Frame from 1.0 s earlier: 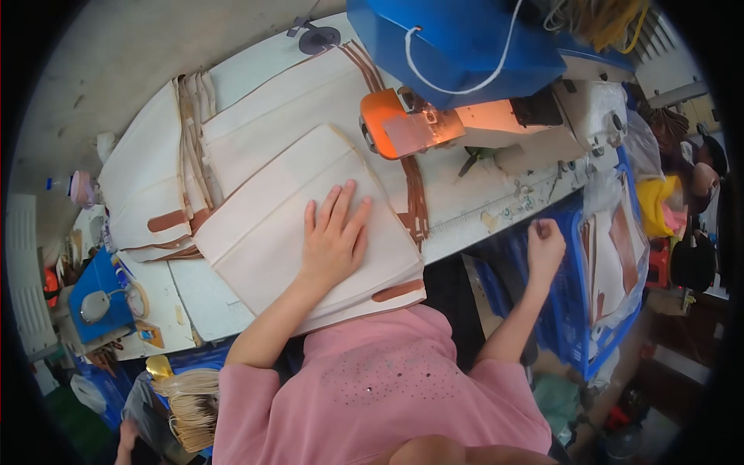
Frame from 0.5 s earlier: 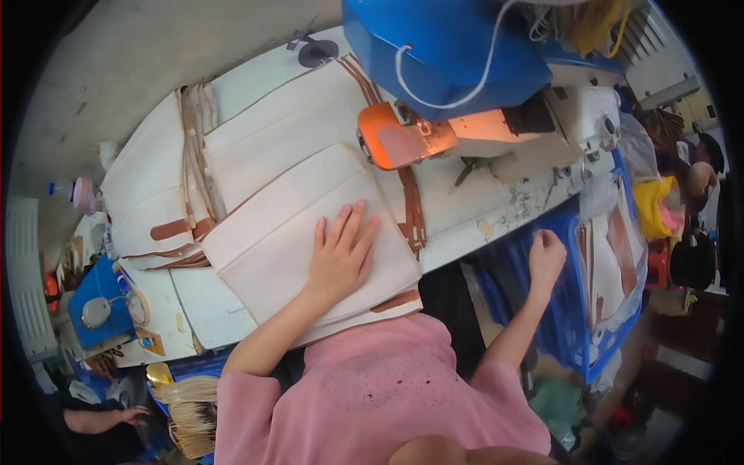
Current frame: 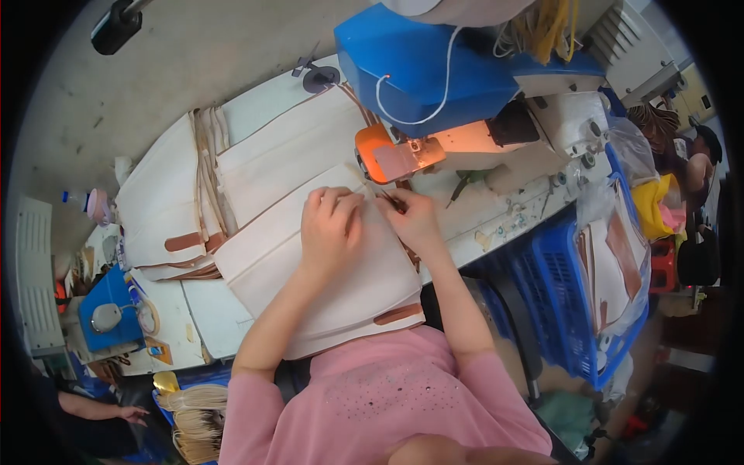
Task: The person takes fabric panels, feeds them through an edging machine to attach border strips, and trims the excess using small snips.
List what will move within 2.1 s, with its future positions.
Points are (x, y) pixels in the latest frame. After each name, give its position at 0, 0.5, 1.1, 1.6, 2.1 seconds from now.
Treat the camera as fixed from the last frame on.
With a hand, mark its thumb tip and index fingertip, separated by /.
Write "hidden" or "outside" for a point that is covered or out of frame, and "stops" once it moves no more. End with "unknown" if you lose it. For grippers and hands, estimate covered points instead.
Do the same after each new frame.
white fabric panel with brown edging: (320, 256) (321, 254) (325, 249) (345, 265) (359, 247)
small dark snips: (396, 203) (402, 201) (421, 217) (444, 235) (445, 187)
left hand: (353, 215)/(359, 195) (367, 198)/(369, 183) (318, 196)/(305, 187) (372, 229)/(363, 221) (375, 179)/(393, 152)
right hand: (380, 203)/(383, 199) (386, 195)/(386, 203) (534, 252)/(538, 242) (418, 230)/(417, 210) (420, 176)/(425, 151)

